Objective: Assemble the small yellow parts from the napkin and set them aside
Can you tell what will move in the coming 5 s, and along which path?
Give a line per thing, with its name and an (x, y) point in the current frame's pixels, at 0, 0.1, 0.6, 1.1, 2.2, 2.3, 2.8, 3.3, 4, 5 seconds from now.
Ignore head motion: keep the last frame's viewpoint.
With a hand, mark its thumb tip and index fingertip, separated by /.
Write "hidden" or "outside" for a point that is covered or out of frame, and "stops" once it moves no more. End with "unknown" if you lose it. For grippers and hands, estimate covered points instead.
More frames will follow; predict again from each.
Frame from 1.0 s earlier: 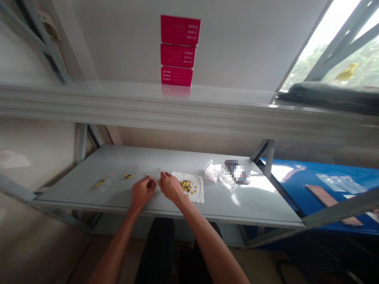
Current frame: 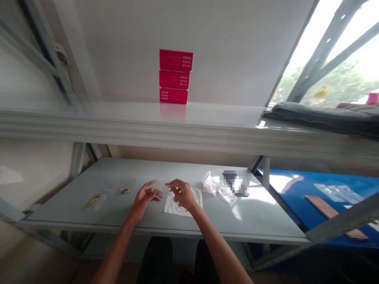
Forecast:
left hand: (157, 190)/(156, 182) (162, 189)/(160, 182) (175, 185)/(172, 180) (170, 180)/(170, 176) (156, 192)/(161, 192) (156, 193)/(162, 192) (161, 194)/(163, 192) (157, 193)/(160, 192) (154, 194)/(155, 198) (155, 188)/(153, 183)
right hand: (174, 187)/(166, 188) (180, 185)/(173, 184) (188, 189)/(187, 191) (193, 187)/(191, 189) (162, 185)/(162, 190) (161, 185)/(163, 192) (160, 189)/(162, 193) (160, 190)/(158, 193) (159, 193)/(158, 193) (166, 188)/(162, 181)

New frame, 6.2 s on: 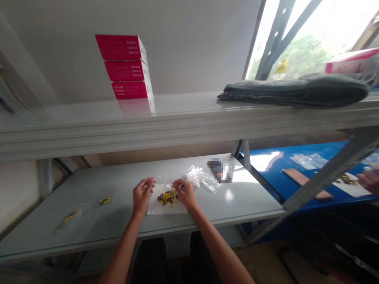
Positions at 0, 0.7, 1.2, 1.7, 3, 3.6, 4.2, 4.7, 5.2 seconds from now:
small clear zip bag: (160, 186) (189, 174) (182, 174) stops
small clear zip bag: (106, 197) (117, 197) (118, 195) (117, 196) (131, 197) (124, 192) (136, 191) (156, 187) (155, 183)
left hand: (151, 181)/(153, 180) (120, 199)/(125, 192) (125, 197)/(128, 193) (121, 194)/(123, 192) (132, 197)/(134, 198) (122, 192)/(122, 186) (137, 192)/(132, 182) (154, 186)/(150, 175) (150, 183)/(146, 175)
right hand: (175, 184)/(173, 186) (190, 178)/(191, 180) (187, 176)/(186, 171) (154, 179)/(154, 185) (136, 196)/(133, 197) (139, 186)/(131, 184) (151, 187)/(152, 183) (169, 185)/(169, 186) (169, 186)/(169, 188)

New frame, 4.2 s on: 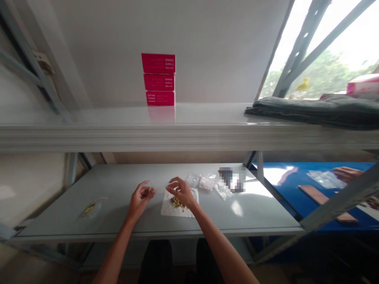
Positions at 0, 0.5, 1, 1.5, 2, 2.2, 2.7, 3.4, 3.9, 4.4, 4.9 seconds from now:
small clear zip bag: (152, 191) (171, 189) (170, 185) (199, 171) (194, 179) (194, 179) hidden hidden hidden hidden hidden
small clear zip bag: (92, 208) (92, 208) (92, 208) (94, 208) (136, 195) (142, 196) (149, 194) (149, 198) (153, 198) (150, 199) (149, 191)
left hand: (154, 191)/(149, 182) (170, 188)/(166, 177) (167, 184)/(163, 176) (121, 197)/(113, 197) (137, 195)/(140, 192) (146, 193)/(145, 191) (152, 197)/(153, 195) (153, 200)/(157, 202) (156, 201)/(156, 204) (150, 200)/(149, 207) (145, 192)/(145, 187)
right hand: (168, 188)/(169, 185) (183, 189)/(183, 190) (184, 189)/(183, 192) (206, 179)/(206, 180) (211, 181)/(211, 184) (192, 183)/(191, 187) (154, 193)/(153, 197) (162, 199)/(155, 202) (159, 202)/(158, 205) (159, 197)/(152, 198) (160, 191)/(152, 187)

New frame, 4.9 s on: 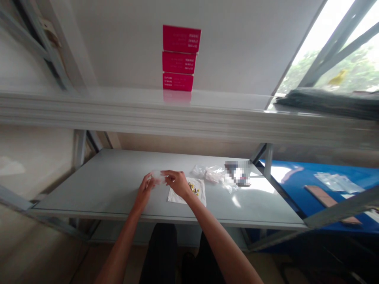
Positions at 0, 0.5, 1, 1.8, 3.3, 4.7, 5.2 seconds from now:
small clear zip bag: (158, 177) (170, 181) (190, 178) (209, 166) (176, 181) (180, 181) (176, 185)
left hand: (153, 178)/(153, 173) (169, 181)/(165, 176) (177, 176)/(173, 171) (170, 185)/(173, 179) (171, 179)/(169, 176) (179, 188)/(177, 180) (174, 183)/(174, 182)
right hand: (168, 179)/(160, 174) (181, 179)/(179, 173) (189, 182)/(187, 182) (201, 174)/(198, 171) (190, 182)/(190, 184) (184, 189)/(182, 191) (196, 185)/(194, 182)

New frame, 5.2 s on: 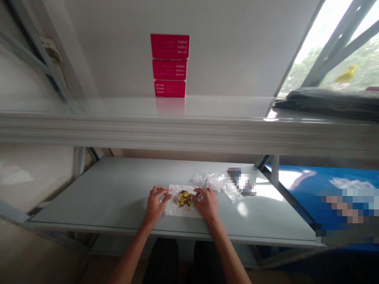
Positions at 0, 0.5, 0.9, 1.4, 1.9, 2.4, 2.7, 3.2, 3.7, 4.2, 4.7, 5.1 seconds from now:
right hand: (196, 196)/(194, 192) (190, 193)/(186, 192) (177, 191)/(173, 192) (201, 193)/(198, 192) (201, 198)/(198, 201) (176, 195)/(171, 197) (186, 192)/(181, 193) (198, 202)/(195, 205) (175, 196)/(171, 196) (189, 199)/(186, 200) (187, 199)/(184, 201) (183, 192)/(182, 193)

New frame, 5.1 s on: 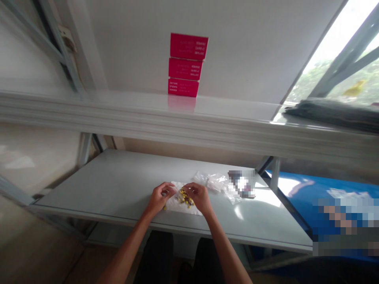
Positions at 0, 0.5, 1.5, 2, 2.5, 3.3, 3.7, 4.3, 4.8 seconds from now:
right hand: (185, 188)/(184, 189) (183, 189)/(178, 188) (184, 185)/(182, 188) (189, 195)/(186, 197) (188, 193)/(184, 193) (179, 192)/(174, 189) (178, 195)/(175, 191) (180, 190)/(179, 189) (176, 189)/(176, 192)

